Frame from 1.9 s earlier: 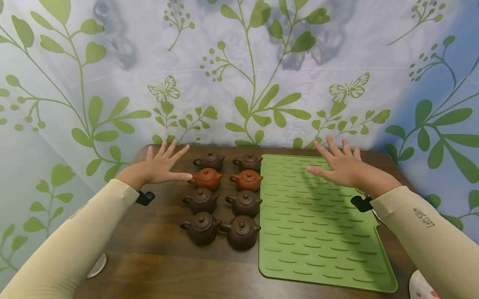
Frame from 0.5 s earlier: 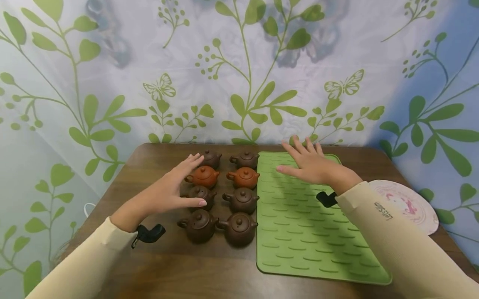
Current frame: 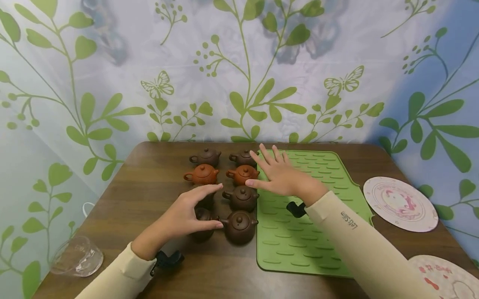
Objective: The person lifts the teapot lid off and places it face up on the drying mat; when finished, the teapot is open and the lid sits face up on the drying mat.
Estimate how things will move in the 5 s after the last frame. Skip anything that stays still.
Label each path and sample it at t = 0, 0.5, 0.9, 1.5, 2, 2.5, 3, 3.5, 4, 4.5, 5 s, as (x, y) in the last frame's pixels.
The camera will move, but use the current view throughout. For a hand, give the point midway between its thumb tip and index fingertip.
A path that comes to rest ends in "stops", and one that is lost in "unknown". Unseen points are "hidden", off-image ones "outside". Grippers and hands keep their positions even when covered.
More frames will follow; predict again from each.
dark brown teapot lid: (239, 221) (239, 221) (239, 221) (239, 221) (239, 220) (239, 221) (239, 221) (240, 217) (245, 205) (251, 192) (262, 180)
left hand: (225, 207) (227, 221) stops
right hand: (252, 166) (230, 203) (233, 220) (238, 222) (241, 223) (241, 223) (241, 220) (242, 217) (248, 203) (252, 193) (261, 182)

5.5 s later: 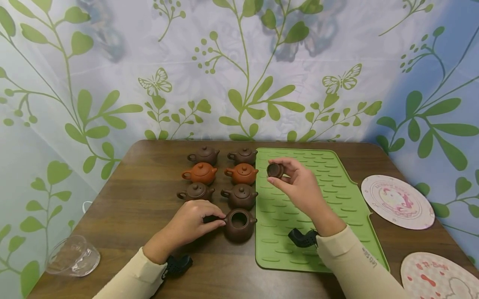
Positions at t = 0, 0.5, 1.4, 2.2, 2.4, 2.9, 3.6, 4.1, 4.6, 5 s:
dark brown teapot lid: (275, 170) (291, 161) (296, 175) (296, 185) (296, 186) (297, 187) (298, 189) stops
right hand: (273, 171) (291, 160) (296, 175) (296, 186) (297, 187) (296, 186) (298, 181) (300, 177) (294, 174) (281, 170)

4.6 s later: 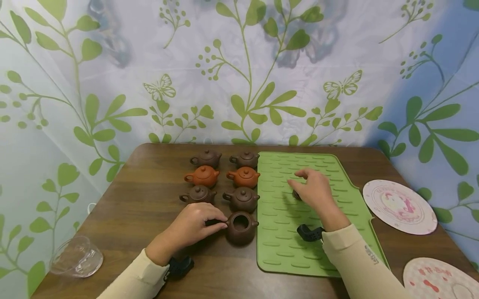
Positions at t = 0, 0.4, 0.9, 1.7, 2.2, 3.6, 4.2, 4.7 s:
left hand: (230, 226) (229, 226) (225, 212) (226, 195) (229, 192) (232, 197) stops
right hand: (296, 177) (283, 174) (267, 176) (250, 184) (245, 188) stops

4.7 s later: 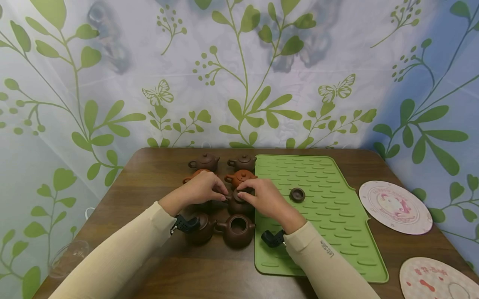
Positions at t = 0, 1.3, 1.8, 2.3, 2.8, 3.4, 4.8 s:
dark brown teapot lid: (240, 195) (243, 189) (245, 187) (249, 185) (255, 183) (265, 186) (291, 196)
right hand: (241, 194) (243, 186) (242, 187) (248, 187) (253, 185) (264, 187) (291, 199)

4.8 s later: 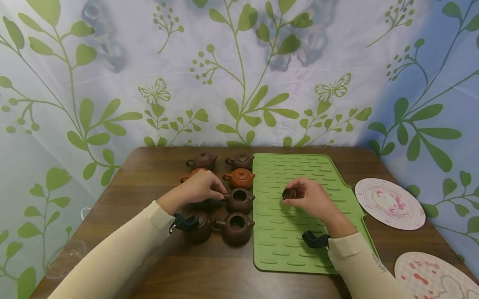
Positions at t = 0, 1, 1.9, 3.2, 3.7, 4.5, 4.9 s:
dark brown teapot lid: (289, 194) (282, 203) (282, 202) (284, 207) stops
right hand: (289, 197) (280, 205) (281, 200) (275, 194) (259, 187) (247, 174) (245, 172)

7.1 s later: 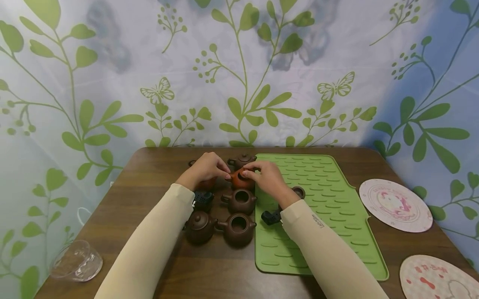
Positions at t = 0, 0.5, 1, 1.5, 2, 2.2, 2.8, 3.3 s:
orange-red teapot lid: (244, 173) (253, 170) (267, 165) (282, 160) (286, 166) (288, 166) (296, 170) (294, 174)
right hand: (246, 171) (255, 169) (269, 163) (280, 160) (285, 166) (288, 165) (295, 168) (293, 174)

